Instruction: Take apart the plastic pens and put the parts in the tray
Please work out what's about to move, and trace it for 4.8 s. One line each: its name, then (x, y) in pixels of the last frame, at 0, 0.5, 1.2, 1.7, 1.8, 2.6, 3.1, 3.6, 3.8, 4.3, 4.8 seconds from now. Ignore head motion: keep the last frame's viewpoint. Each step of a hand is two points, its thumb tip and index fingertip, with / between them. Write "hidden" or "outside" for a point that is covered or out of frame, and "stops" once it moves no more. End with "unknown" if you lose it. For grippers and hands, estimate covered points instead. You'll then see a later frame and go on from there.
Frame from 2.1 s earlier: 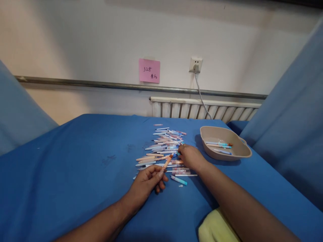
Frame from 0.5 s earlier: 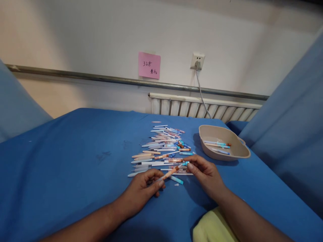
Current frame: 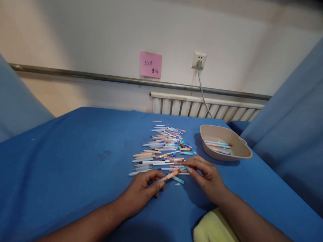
orange pen: (170, 176) (169, 176) (171, 178) (173, 162) (178, 157) (220, 127) (221, 137) (223, 136) (221, 137) stops
small teal pen clicker: (184, 169) (184, 170) (187, 171) (186, 146) (189, 137) (235, 116) (237, 134) (238, 136) (234, 138) stops
left hand: (166, 184)/(167, 184) (165, 182)/(166, 187) (166, 183)/(168, 189) (175, 168)/(176, 172) (185, 161)/(183, 164) (224, 131)/(221, 130) (221, 140)/(219, 137) (220, 137)/(218, 134) (219, 139)/(217, 135) unknown
right hand: (189, 169)/(181, 166) (187, 171)/(180, 168) (192, 167)/(180, 167) (193, 152)/(183, 165) (193, 152)/(184, 165) (184, 160)/(180, 165) (184, 160)/(180, 162) (186, 161)/(182, 161) (185, 161)/(180, 161) stops

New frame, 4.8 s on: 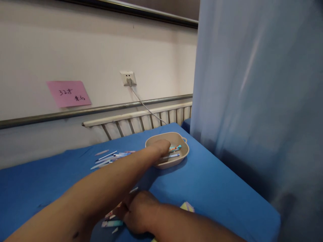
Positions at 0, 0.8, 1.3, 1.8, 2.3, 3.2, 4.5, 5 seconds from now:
orange pen: (172, 150) (168, 160) stops
small teal pen clicker: (180, 147) (180, 155) stops
white ink refill: hidden hidden (131, 217) (131, 217) (131, 217) (136, 218) (133, 204) (131, 212)
teal pen rear barrel: (113, 224) (113, 224) (113, 224) (113, 224) outside outside stops
left hand: (170, 152)/(169, 148) (163, 149)/(162, 148) (93, 226)/(98, 225) (92, 220)/(97, 219) (71, 232)/(79, 228) outside outside outside
right hand: (115, 213)/(117, 208) (118, 214)/(120, 211) (132, 194)/(132, 202) (123, 225)/(123, 228) outside (136, 219)/(134, 223) (124, 220)/(125, 225) (121, 222)/(127, 228)

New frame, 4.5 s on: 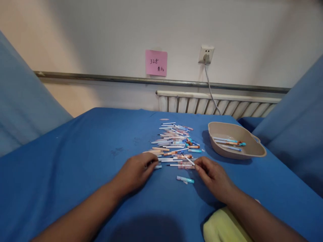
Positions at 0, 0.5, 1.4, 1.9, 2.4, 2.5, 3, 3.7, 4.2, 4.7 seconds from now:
pale blue pen front barrel: (157, 167) (156, 168) (158, 172) (164, 174) (167, 176) (168, 177) (177, 186) (180, 193) (181, 188) (171, 172)
white ink refill: (190, 161) (187, 165) (188, 168) (185, 173) (187, 174) (187, 175) (192, 179) (192, 186) (194, 180) (181, 163)
left hand: (157, 165)/(159, 167) (151, 171)/(154, 171) (154, 173)/(154, 176) (159, 176)/(160, 178) (165, 179)/(166, 179) (166, 180)/(167, 180) (177, 188)/(178, 193) (185, 194)/(185, 198) (182, 190)/(183, 191) (173, 174)/(172, 174)
right hand: (196, 168)/(195, 171) (194, 167)/(196, 174) (195, 167)/(196, 175) (194, 171)/(194, 178) (192, 174)/(192, 179) (192, 175)/(192, 180) (191, 181)/(188, 182) (197, 192)/(180, 165) (207, 167)/(188, 158) (191, 179)/(187, 179)

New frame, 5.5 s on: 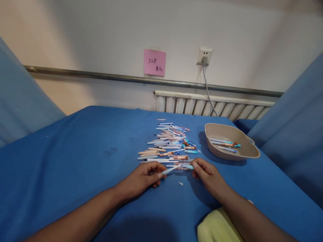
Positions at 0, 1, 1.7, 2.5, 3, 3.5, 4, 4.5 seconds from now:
pale blue pen front barrel: (165, 173) (165, 169) (165, 170) (165, 171) (168, 177) (170, 183) (173, 189) (167, 190)
white ink refill: (176, 167) (175, 164) (175, 165) (175, 165) (179, 174) (179, 181) hidden hidden
teal pen rear barrel: (188, 167) (195, 162) (194, 166) (191, 163) (193, 171) (191, 178) (188, 185) (179, 188)
left hand: (168, 176)/(168, 176) (167, 172)/(166, 172) (168, 173)/(166, 173) (168, 174)/(167, 174) (169, 181)/(171, 181) (172, 187)/(174, 189) (175, 191)/(177, 190) (173, 194)/(177, 193)
right hand: (192, 163)/(194, 174) (190, 165)/(192, 164) (194, 160)/(194, 166) (192, 162)/(191, 164) (187, 171)/(187, 173) (187, 180)/(186, 182) (185, 190)/(184, 190) (182, 188)/(184, 195)

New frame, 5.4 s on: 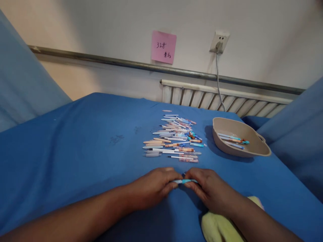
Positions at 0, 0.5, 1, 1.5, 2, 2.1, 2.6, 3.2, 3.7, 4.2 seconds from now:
pale blue pen front barrel: (176, 182) (172, 172) (174, 172) (174, 173) (175, 175) (176, 175) (170, 179) (172, 181) (174, 182) (175, 183)
teal pen rear barrel: (189, 181) (200, 168) (203, 161) (197, 161) (192, 171) (192, 171) (186, 177) (190, 181) stops
left hand: (180, 185)/(187, 187) (177, 175)/(180, 179) (179, 175)/(181, 174) (180, 178)/(182, 175) (181, 180)/(183, 177) (181, 181)/(184, 178) (180, 183)/(183, 177) (180, 187)/(185, 171) (182, 187)/(183, 170) (180, 186)/(186, 170)
right hand: (187, 184)/(186, 185) (201, 168)/(201, 171) (205, 152)/(205, 165) (198, 158)/(197, 161) (187, 173)/(191, 174) (187, 174)/(190, 175) (187, 175)/(190, 185) (184, 186)/(184, 181) (184, 186)/(185, 183) (183, 184)/(185, 188)

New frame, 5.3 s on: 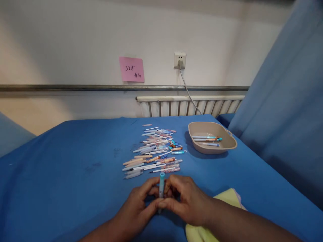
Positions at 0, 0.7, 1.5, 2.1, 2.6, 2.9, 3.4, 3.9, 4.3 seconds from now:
pale blue pen front barrel: (160, 202) (148, 188) (140, 188) (149, 179) (153, 181) (152, 183) stops
teal pen rear barrel: (162, 184) (155, 164) (150, 165) (158, 168) (163, 171) (162, 172) stops
small blue pen clicker: hidden hidden hidden (172, 155) (171, 159) (172, 161) (170, 164) (169, 164) (169, 167)
left hand: (166, 202)/(169, 181) (157, 175)/(158, 170) (149, 173)/(150, 175) (154, 179)/(157, 175) (158, 182)/(161, 176) (157, 184)/(161, 177) (156, 184)/(160, 179) (155, 185)/(160, 182) (156, 187)/(159, 181)
right hand: (160, 205)/(166, 199) (175, 160)/(174, 163) unknown

